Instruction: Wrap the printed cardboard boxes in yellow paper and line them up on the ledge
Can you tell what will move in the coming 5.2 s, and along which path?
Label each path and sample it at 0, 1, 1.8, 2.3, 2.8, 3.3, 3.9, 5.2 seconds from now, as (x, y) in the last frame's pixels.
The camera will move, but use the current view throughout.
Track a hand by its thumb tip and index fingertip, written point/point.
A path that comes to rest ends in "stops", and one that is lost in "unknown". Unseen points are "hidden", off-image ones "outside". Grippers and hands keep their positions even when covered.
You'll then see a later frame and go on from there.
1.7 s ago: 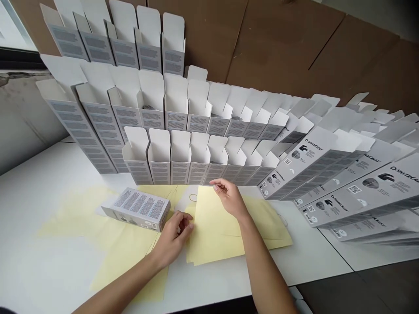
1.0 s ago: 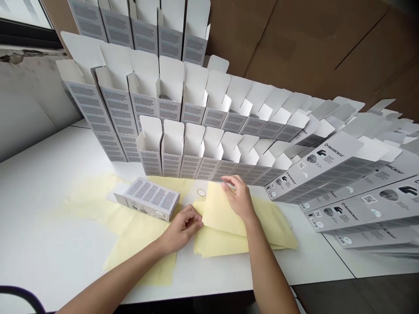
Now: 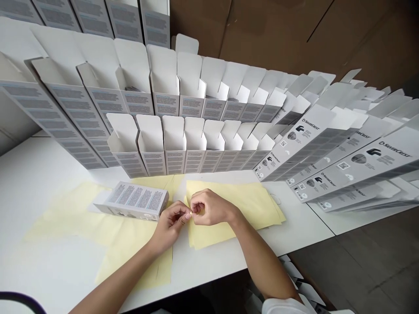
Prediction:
printed white and grey cardboard box: (132, 201) (132, 201) (132, 201) (132, 201) (132, 201) (127, 202) (125, 198) (123, 201)
left hand: (192, 213)/(192, 218) (192, 214)/(191, 220) (190, 212)/(189, 217) (188, 210)/(188, 216) (177, 217)/(174, 221) (159, 213)/(158, 195) (156, 211)/(155, 193) (156, 211)/(154, 192)
right hand: (196, 217)/(200, 215) (196, 217)/(203, 216) (200, 210)/(201, 212) (201, 204)/(206, 205) (202, 197)/(208, 200) (182, 200)/(186, 206) (166, 203)/(170, 211) (162, 211)/(158, 212)

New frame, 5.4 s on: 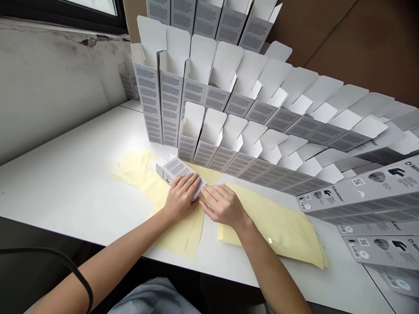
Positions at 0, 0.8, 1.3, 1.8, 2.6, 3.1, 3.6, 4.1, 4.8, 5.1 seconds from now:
printed white and grey cardboard box: (179, 174) (180, 175) (180, 175) (182, 175) (184, 174) (183, 175) (183, 175) (182, 175) (182, 181) (181, 184)
left hand: (200, 195)/(204, 178) (198, 194)/(203, 179) (197, 193)/(202, 180) (198, 193)/(203, 180) (200, 193)/(205, 179) (199, 193)/(203, 179) (199, 193)/(204, 178) (199, 193)/(202, 178) (181, 185)/(158, 176) (190, 188)/(175, 183)
right hand: (203, 201)/(200, 192) (199, 204)/(198, 193) (214, 182)/(208, 178) (198, 187)/(199, 184) (199, 190)/(200, 185) (199, 189)/(202, 185) (199, 189)/(201, 184) (201, 188)/(204, 185) (203, 187)/(198, 182) (203, 192)/(198, 187)

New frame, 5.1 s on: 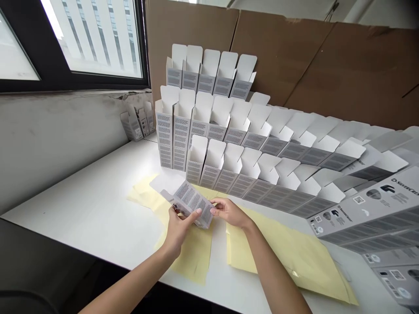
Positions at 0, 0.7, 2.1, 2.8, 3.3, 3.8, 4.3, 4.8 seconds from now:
printed white and grey cardboard box: (190, 203) (174, 162) (179, 157) stops
printed white and grey cardboard box: (130, 126) (130, 126) (130, 126) (129, 124) (116, 139) (140, 174) (178, 204) (185, 210)
yellow paper sheet: (287, 254) (287, 254) (287, 254) (287, 254) (287, 254) (287, 254) (287, 254) (277, 249)
left hand: (197, 207)/(184, 204) (171, 173)/(172, 160) (123, 152)/(125, 152) (126, 153)/(128, 152) (126, 149)/(118, 140) (138, 179)/(142, 170) (156, 188)/(143, 182) (208, 250)/(213, 253)
right hand: (209, 211)/(205, 207) (180, 179)/(181, 183) (130, 158)/(130, 153) (130, 132)/(130, 127) (129, 144)/(126, 144) (145, 202)/(158, 173) (188, 230)/(194, 204) (238, 205)/(239, 196)

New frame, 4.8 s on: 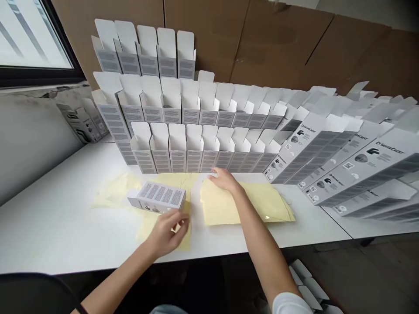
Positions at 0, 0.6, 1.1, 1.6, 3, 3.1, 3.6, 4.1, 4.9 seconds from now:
printed white and grey cardboard box: (158, 197) (158, 197) (158, 197) (158, 197) (140, 199) (138, 199) (149, 194) (150, 196) (146, 195)
yellow paper sheet: (245, 202) (244, 200) (240, 199) (236, 205) (194, 179) (187, 182) (161, 187) (138, 192) (138, 192)
left hand: (183, 220)/(188, 220) (207, 196)/(205, 183) (208, 193)/(207, 188) (193, 204)/(194, 196) (143, 213)/(145, 185) (141, 213)/(142, 184) (153, 211)/(156, 181) (164, 213)/(165, 181) (204, 205)/(200, 217)
right hand: (207, 178)/(208, 171) (226, 166)/(223, 164) (222, 167)/(219, 165) (278, 213)/(284, 218) (228, 193)/(230, 191) (219, 190)/(221, 188) (184, 198)/(191, 183) (207, 222)/(209, 204) (224, 218)/(214, 210)

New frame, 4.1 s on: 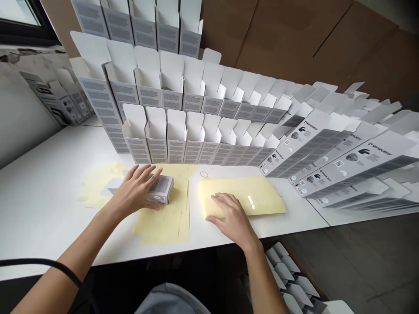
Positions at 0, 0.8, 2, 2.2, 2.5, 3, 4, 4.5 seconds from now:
glossy yellow paper sheet: (241, 196) (242, 194) (234, 187) stops
left hand: (163, 205)/(164, 173) (206, 198)/(201, 209) (197, 189)/(197, 194) (197, 190)/(196, 195) (195, 194)/(195, 199) stops
right hand: (208, 214)/(210, 197) (225, 210)/(216, 203) (201, 193)/(196, 190) (199, 193)/(194, 191) (197, 195)/(195, 196) (197, 195)/(196, 198) (202, 197)/(206, 199) (203, 196)/(206, 198)

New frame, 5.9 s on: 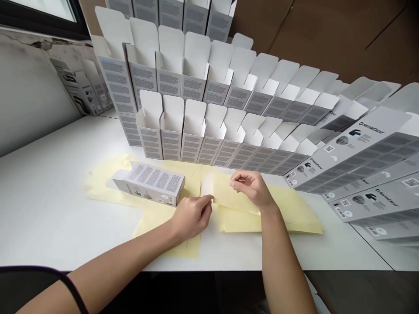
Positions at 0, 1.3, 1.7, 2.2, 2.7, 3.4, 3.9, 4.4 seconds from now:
left hand: (208, 204)/(216, 203) (175, 189)/(178, 175) (176, 189)/(178, 174) (176, 188)/(178, 172) (177, 189)/(181, 177) (174, 189)/(176, 172) stops
right hand: (231, 183)/(234, 188) (192, 178)/(191, 187) (185, 185)/(186, 190) (186, 189)/(186, 192) (183, 192)/(182, 190) (173, 182)/(176, 175) (171, 181)/(175, 177) (177, 183)/(175, 179)

